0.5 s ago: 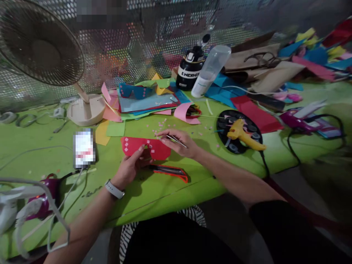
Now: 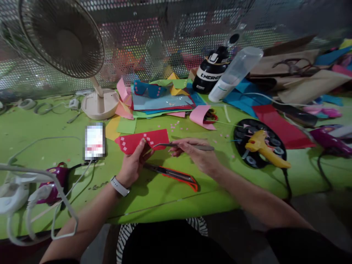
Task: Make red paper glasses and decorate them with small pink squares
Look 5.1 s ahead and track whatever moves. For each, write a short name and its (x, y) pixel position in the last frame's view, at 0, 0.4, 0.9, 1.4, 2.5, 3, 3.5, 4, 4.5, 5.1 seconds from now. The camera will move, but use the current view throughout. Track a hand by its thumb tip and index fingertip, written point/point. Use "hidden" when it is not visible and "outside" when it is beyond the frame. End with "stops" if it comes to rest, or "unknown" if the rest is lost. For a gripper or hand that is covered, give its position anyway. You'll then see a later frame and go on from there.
red paper glasses with pink squares: (144, 142) (144, 142) (145, 143) (145, 143) (152, 147) (154, 152) (151, 151) (171, 109) (190, 58) hidden
metal tweezers: (184, 146) (183, 145) (183, 147) (183, 147) (202, 135) (186, 144) (183, 147) (209, 121) (213, 61) (168, 141)
left hand: (145, 141)/(145, 140) (149, 145)/(146, 141) (150, 146)/(147, 142) (150, 146)/(147, 142) (157, 151)/(155, 148) (164, 157)/(157, 140) (157, 151)/(153, 140) (151, 147)/(149, 138) (149, 147)/(148, 139) (134, 140)/(137, 134)
right hand: (181, 144)/(173, 143) (176, 145)/(174, 140) (174, 145)/(174, 140) (174, 146)/(173, 141) (190, 135)/(185, 130) (171, 149)/(167, 146) (171, 151)/(164, 145) (190, 118)/(184, 115) (199, 67)/(196, 62) (164, 144)/(159, 138)

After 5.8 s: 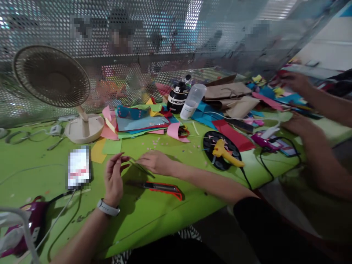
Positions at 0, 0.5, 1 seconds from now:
right hand: (143, 164)/(136, 164) (140, 134)/(139, 135) (136, 130)/(134, 124)

